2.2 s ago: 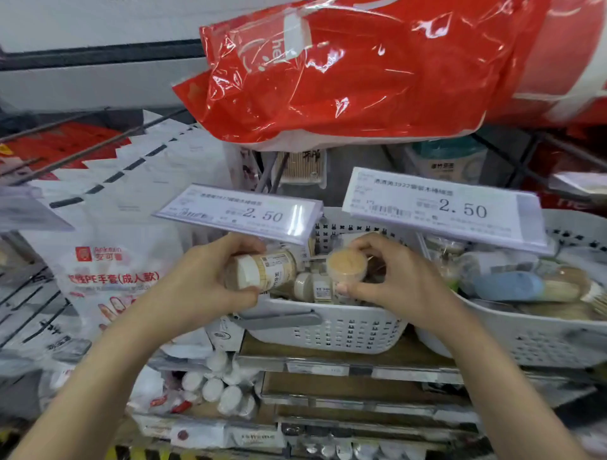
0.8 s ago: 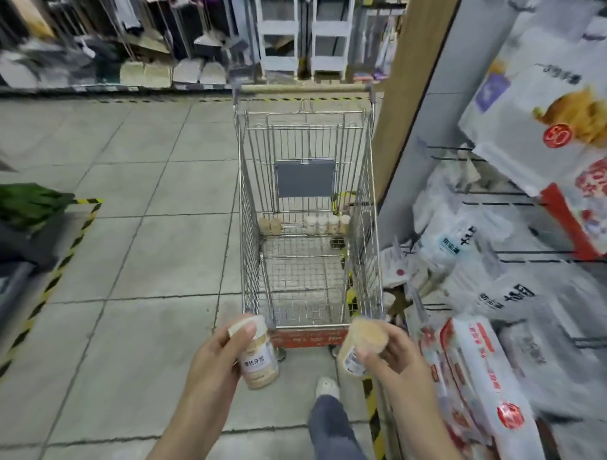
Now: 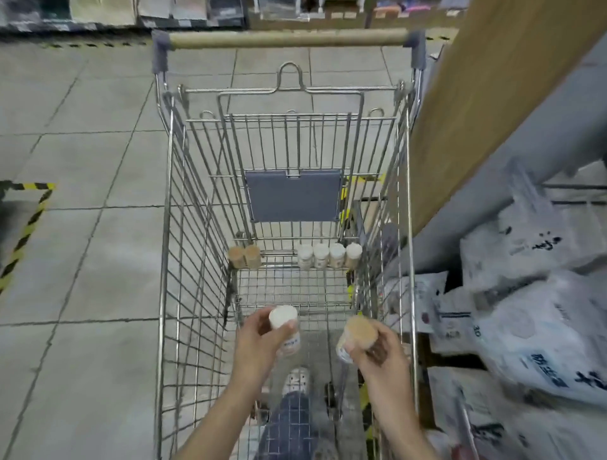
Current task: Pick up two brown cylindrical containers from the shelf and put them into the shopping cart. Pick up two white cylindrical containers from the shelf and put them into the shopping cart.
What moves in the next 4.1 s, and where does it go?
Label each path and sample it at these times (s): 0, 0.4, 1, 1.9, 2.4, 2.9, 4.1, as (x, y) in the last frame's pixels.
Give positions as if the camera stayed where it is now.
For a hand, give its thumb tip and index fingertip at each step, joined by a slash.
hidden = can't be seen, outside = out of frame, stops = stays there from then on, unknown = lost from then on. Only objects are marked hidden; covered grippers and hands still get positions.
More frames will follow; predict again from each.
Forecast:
white-lidded toothpick jar: (285, 329) (335, 275) (356, 267) stops
brown toothpick jar: (356, 339) (354, 284) (357, 282) (269, 258) stops
left hand: (295, 325)/(283, 309) (343, 277)/(336, 265) (362, 267)/(352, 258) (192, 213)/(182, 194) (194, 219)/(164, 191) (194, 224)/(162, 195) outside
right hand: (345, 351)/(359, 323) (342, 295)/(356, 274) (342, 292)/(359, 277) (264, 266)/(271, 252) (264, 257)/(271, 248) (276, 274)/(280, 265) unknown

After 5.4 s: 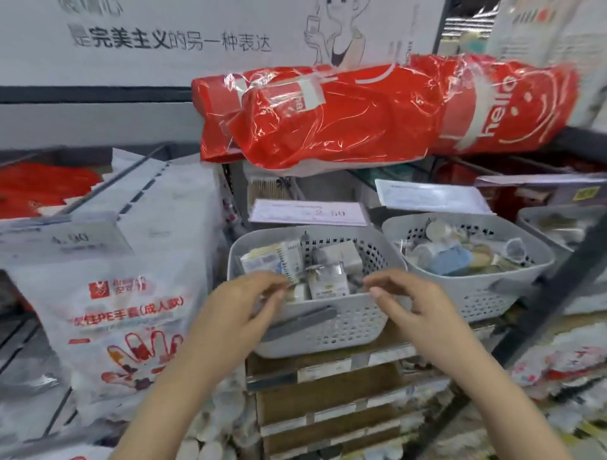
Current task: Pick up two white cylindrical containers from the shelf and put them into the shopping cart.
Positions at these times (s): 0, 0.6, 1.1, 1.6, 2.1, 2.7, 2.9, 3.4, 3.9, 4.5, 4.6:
white-lidded toothpick jar: hidden hidden hidden hidden hidden (308, 283) (313, 272) (309, 248) (259, 382) hidden hidden
clear round cotton swab tub: hidden hidden hidden hidden hidden hidden hidden (365, 254) (345, 318) hidden hidden
left hand: (287, 289)/(298, 281) (305, 262)/(306, 266) (299, 296)/(306, 287) (298, 299)/(315, 289) (293, 285)/(312, 281) (315, 296)/(311, 272) (317, 281)/(312, 257) (320, 261)/(308, 226) (260, 390)/(219, 354) unknown
right hand: (370, 289)/(358, 285) (351, 255)/(339, 250) (363, 251)/(358, 246) (361, 255)/(351, 255) (345, 265)/(341, 268) (347, 268)/(352, 268) (347, 272)/(347, 261) (365, 263)/(365, 225) (383, 304)/(347, 299) unknown

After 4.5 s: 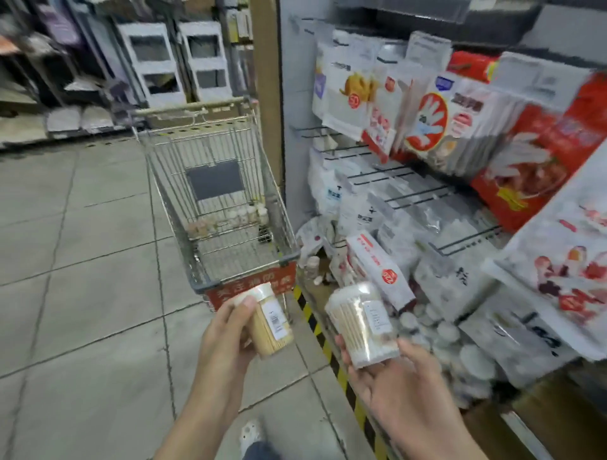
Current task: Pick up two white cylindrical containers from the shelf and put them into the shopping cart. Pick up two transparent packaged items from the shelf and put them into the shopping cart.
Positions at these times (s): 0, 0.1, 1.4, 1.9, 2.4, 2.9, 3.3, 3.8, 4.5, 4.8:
white-lidded toothpick jar: (264, 321) (211, 296) (218, 211) (247, 221) (255, 215) stops
clear round cotton swab tub: (362, 324) (303, 292) (263, 228) (270, 254) (268, 251) (269, 249) (275, 264) (280, 275) (281, 264) (281, 264)
left hand: (260, 300)/(266, 295) (209, 275)/(215, 278) (218, 204)/(212, 205) (251, 219)/(244, 217) (259, 214)/(251, 212) (253, 223)/(251, 222) (216, 239)/(217, 236) (206, 262)/(206, 268) (220, 241)/(223, 243) (247, 212)/(255, 209)
right hand: (405, 365)/(347, 323) (323, 324)/(294, 301) (256, 235)/(263, 225) (264, 256)/(273, 248) (263, 255)/(270, 245) (264, 251)/(271, 241) (274, 266)/(276, 257) (279, 273)/(280, 267) (261, 252)/(264, 248) (294, 247)/(297, 239)

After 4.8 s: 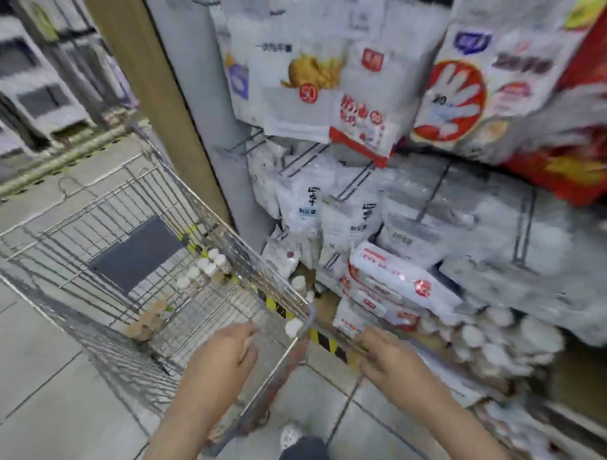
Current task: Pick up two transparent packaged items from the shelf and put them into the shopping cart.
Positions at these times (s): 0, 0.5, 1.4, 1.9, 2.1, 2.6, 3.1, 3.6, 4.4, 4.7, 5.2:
clear cotton swab packet: hidden hidden outside outside outside outside outside outside outside outside (204, 402)
clear cotton swab packet: hidden hidden hidden hidden hidden hidden outside hidden outside outside (288, 300)
left hand: (260, 338)/(264, 320) outside outside outside outside outside outside outside outside outside (186, 415)/(191, 398)
right hand: (356, 352)/(346, 332) outside unknown

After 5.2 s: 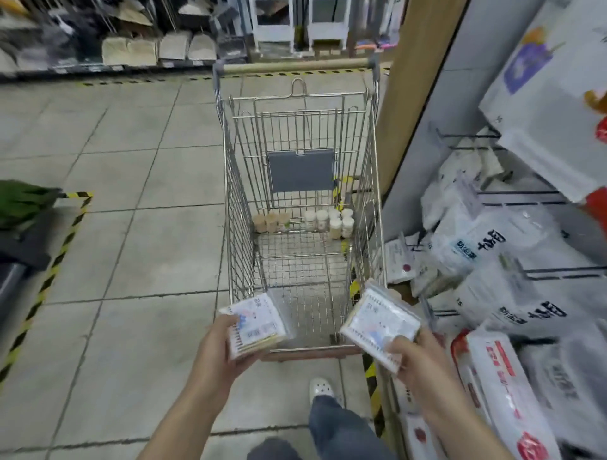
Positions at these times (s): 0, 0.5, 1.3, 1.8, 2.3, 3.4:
clear cotton swab packet: (257, 324) (287, 295) (310, 331) (299, 332) (308, 330) (308, 330)
clear cotton swab packet: (381, 325) (345, 260) (328, 284) (310, 321) (309, 294) (315, 287)
left hand: (241, 319)/(252, 311) (285, 306)/(277, 293) (304, 339)/(301, 337) (293, 336)/(293, 335) (296, 335)/(297, 340) (299, 307)/(303, 303)
right hand: (377, 345)/(386, 315) (355, 273)/(356, 264) (340, 296)/(339, 293) (320, 326)/(321, 330) (321, 303)/(320, 302) (360, 348)/(353, 337)

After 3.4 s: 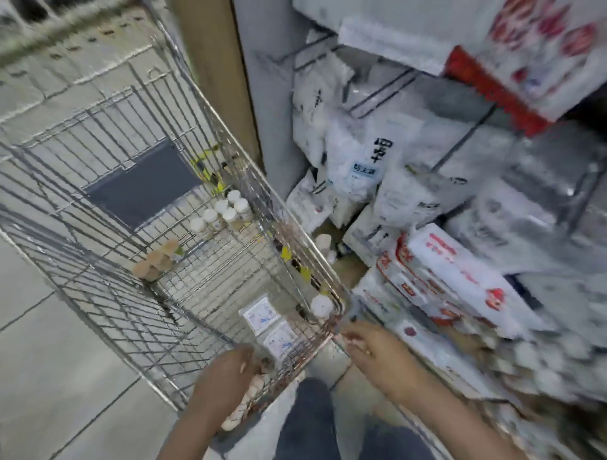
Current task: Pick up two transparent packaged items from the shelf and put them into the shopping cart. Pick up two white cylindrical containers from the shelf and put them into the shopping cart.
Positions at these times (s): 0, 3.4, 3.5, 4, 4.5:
right hand: (345, 344)/(332, 337) outside outside unknown

